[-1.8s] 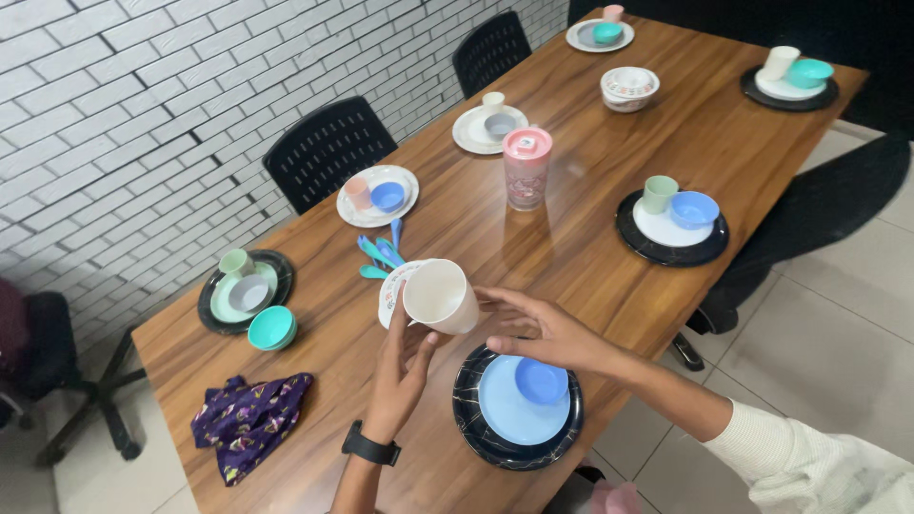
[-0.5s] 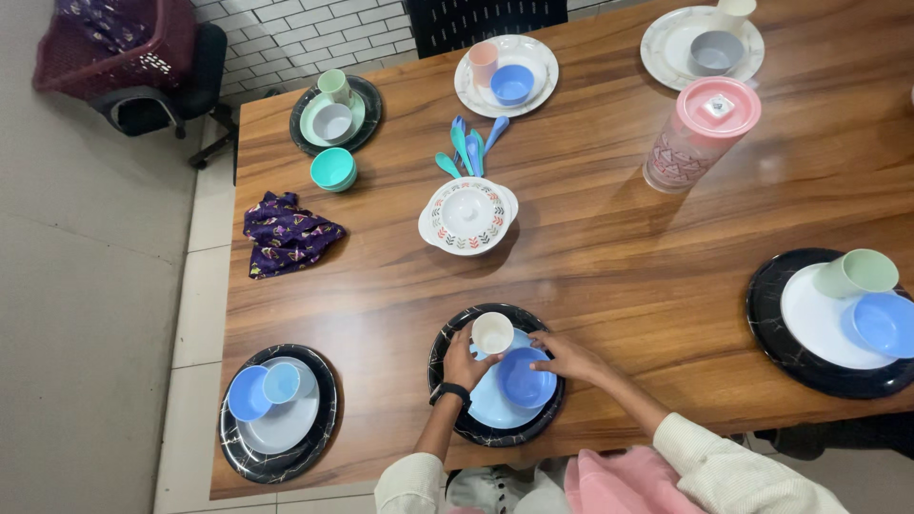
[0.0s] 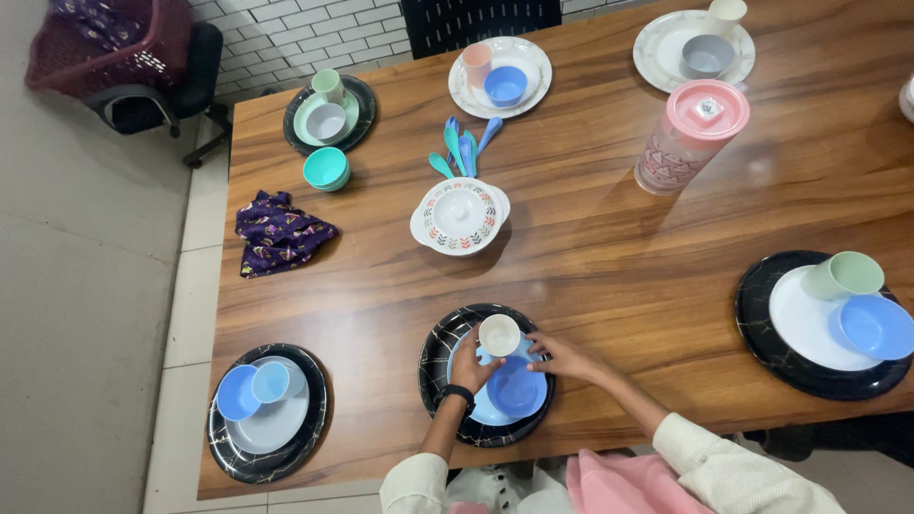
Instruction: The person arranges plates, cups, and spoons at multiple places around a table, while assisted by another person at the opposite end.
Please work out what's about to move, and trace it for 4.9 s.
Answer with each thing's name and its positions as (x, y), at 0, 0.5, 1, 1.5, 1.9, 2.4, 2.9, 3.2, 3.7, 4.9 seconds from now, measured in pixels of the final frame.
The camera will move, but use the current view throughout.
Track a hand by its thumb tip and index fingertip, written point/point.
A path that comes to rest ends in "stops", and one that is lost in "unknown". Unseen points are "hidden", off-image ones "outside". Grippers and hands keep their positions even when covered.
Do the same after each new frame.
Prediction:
cream plastic cup: (498, 337) (505, 361) stops
left hand: (505, 363)/(481, 323) (427, 327)/(395, 297) (119, 445)/(93, 384) outside outside outside outside outside outside outside
right hand: (527, 368)/(525, 334) (511, 310)/(515, 269) (282, 327)/(277, 278) outside outside outside outside outside outside outside

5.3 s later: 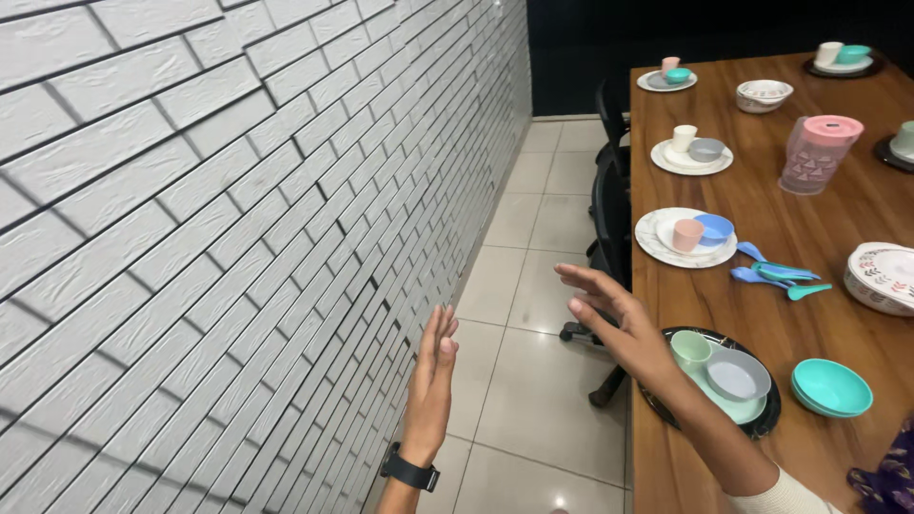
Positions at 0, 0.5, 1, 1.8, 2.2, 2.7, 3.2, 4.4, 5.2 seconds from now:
teal plastic bowl: (831, 387) (831, 387) (831, 387) (831, 387) (834, 470) (845, 435) (685, 169) (602, 92) (705, 135)
left hand: (446, 338)/(437, 308) (505, 216)/(508, 199) (555, 165)/(577, 158) (734, 216)/(768, 224) (780, 258)/(809, 265) (755, 245)/(779, 255) (633, 166)/(653, 155) (587, 106)/(598, 101) (684, 145)/(690, 146)
right hand: (573, 305)/(561, 271) (604, 223)/(606, 202) (665, 199)/(684, 184) (837, 396)/(880, 416) (790, 474)/(794, 461) (803, 439)/(807, 439) (673, 195)/(677, 186) (601, 105)/(622, 86) (692, 141)/(720, 136)

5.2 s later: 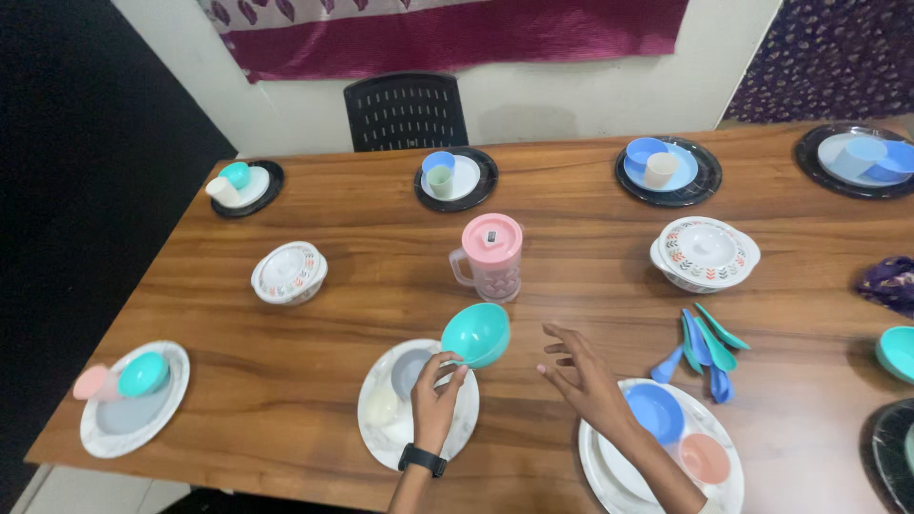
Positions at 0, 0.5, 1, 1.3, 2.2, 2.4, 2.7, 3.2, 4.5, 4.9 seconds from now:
teal plastic bowl: (476, 336) (420, 297) (428, 299) (417, 300) stops
teal plastic bowl: (898, 351) (898, 351) (898, 351) (898, 351) (898, 351) (898, 351) outside (905, 341) (615, 285) (615, 285)
left hand: (464, 370)/(459, 360) (421, 317)/(416, 313) (428, 321)/(422, 310) (421, 316)/(406, 301) (853, 405)/(839, 366) (887, 418)/(874, 380) (838, 400)/(827, 368) (720, 380)/(710, 352) (574, 394)/(571, 364) (678, 444)/(673, 412)
right hand: (540, 368)/(546, 323) (515, 300)/(512, 260) (520, 285)/(513, 256) (514, 283)/(512, 258) (874, 426)/(901, 393) (905, 418)/outside (886, 382)/outside (864, 388)/(867, 362) (677, 361)/(676, 358) (777, 410)/(768, 395)

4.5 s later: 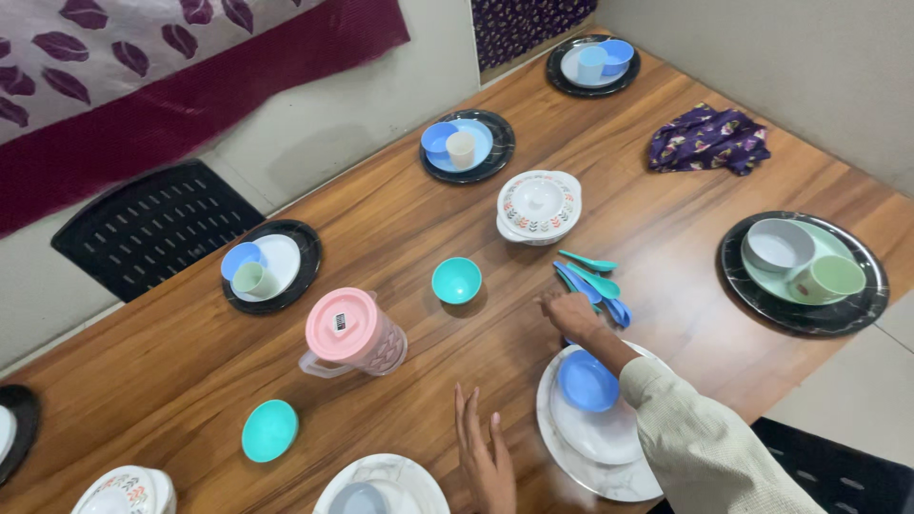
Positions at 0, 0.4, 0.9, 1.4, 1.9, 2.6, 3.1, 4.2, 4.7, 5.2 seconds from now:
teal plastic spoon: (596, 281) (596, 281) (669, 290) (653, 408) (624, 437) (613, 428) (614, 436) stops
blue plastic spoon: hidden hidden (661, 306) (661, 306) (661, 306) (661, 306) (661, 306) (630, 320) (526, 462) outside
left hand: (492, 413)/(473, 385) (597, 394)/(576, 368) (644, 390)/(617, 367) (613, 418)/(608, 411) (610, 444)/(596, 433) (606, 450)/(592, 439) (616, 445)/(601, 432) (571, 453)/(552, 434) (510, 481)/(493, 463) outside
right hand: (549, 308)/(546, 306) (633, 299)/(621, 292) (708, 301)/(701, 292) (704, 429)/(690, 402) (663, 453)/(654, 439) (656, 448)/(638, 430) (693, 351)/(689, 335) (654, 348)/(648, 324) (591, 496)/(569, 477) outside

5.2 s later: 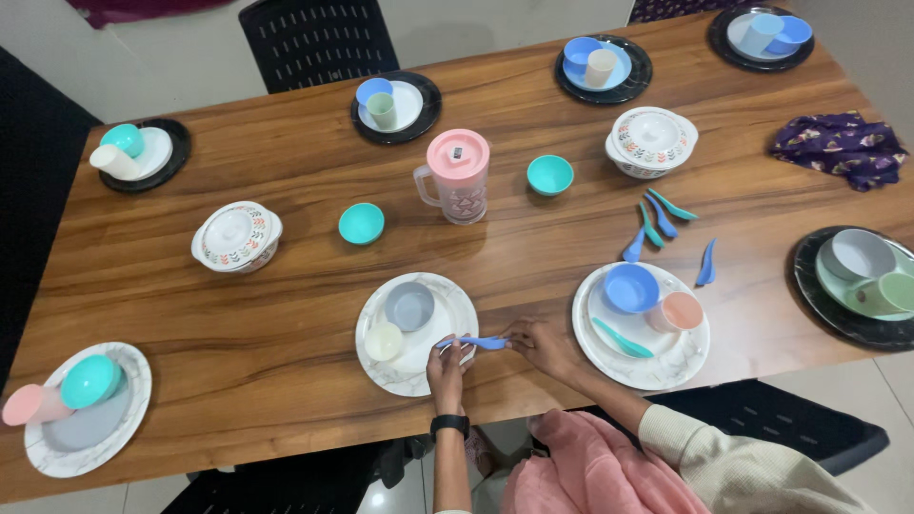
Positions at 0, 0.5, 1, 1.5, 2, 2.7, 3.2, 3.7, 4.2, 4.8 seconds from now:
blue plastic spoon: (474, 343) (436, 348) (450, 331) (438, 338) stops
blue plastic spoon: (706, 264) (706, 264) (706, 264) (706, 264) (706, 264) (683, 256) (716, 252) (566, 265) (351, 443) outside
left hand: (454, 343)/(455, 337) (418, 360)/(416, 351) (431, 350)/(436, 328) (505, 340)/(517, 316) (628, 335)/(643, 318) (698, 306)/(695, 282) (685, 303)/(673, 276) (545, 339)/(509, 306) outside outside
right hand: (510, 346)/(504, 336) (457, 335)/(451, 339) (462, 332)/(450, 329) (544, 317)/(533, 307) (731, 303)/(726, 289) (693, 296)/(687, 287) (736, 273)/(737, 255) (635, 294)/(620, 285) outside/(376, 491) outside

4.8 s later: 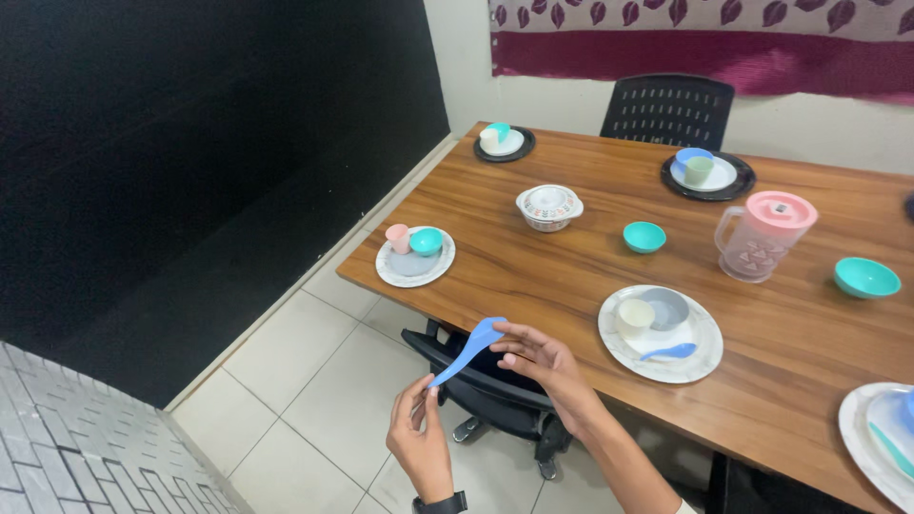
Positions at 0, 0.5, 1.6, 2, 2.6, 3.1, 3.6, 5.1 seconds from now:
blue plastic spoon: (470, 350) (418, 259) (352, 196) (351, 181) (383, 151) (401, 152) (429, 191) (442, 254)
left hand: (430, 391)/(429, 378) (383, 288)/(380, 279) (313, 203)/(316, 189) (316, 189)/(319, 179) (350, 160)/(358, 147) (381, 152)/(387, 147) (390, 166)/(399, 158) (400, 167)/(410, 162)
right hand: (505, 358)/(494, 329) (449, 243)/(446, 231) (367, 193)/(371, 187) (363, 178)/(371, 172) (392, 152)/(403, 148) (409, 155)/(427, 158) (433, 192)/(448, 193) (451, 263)/(462, 258)

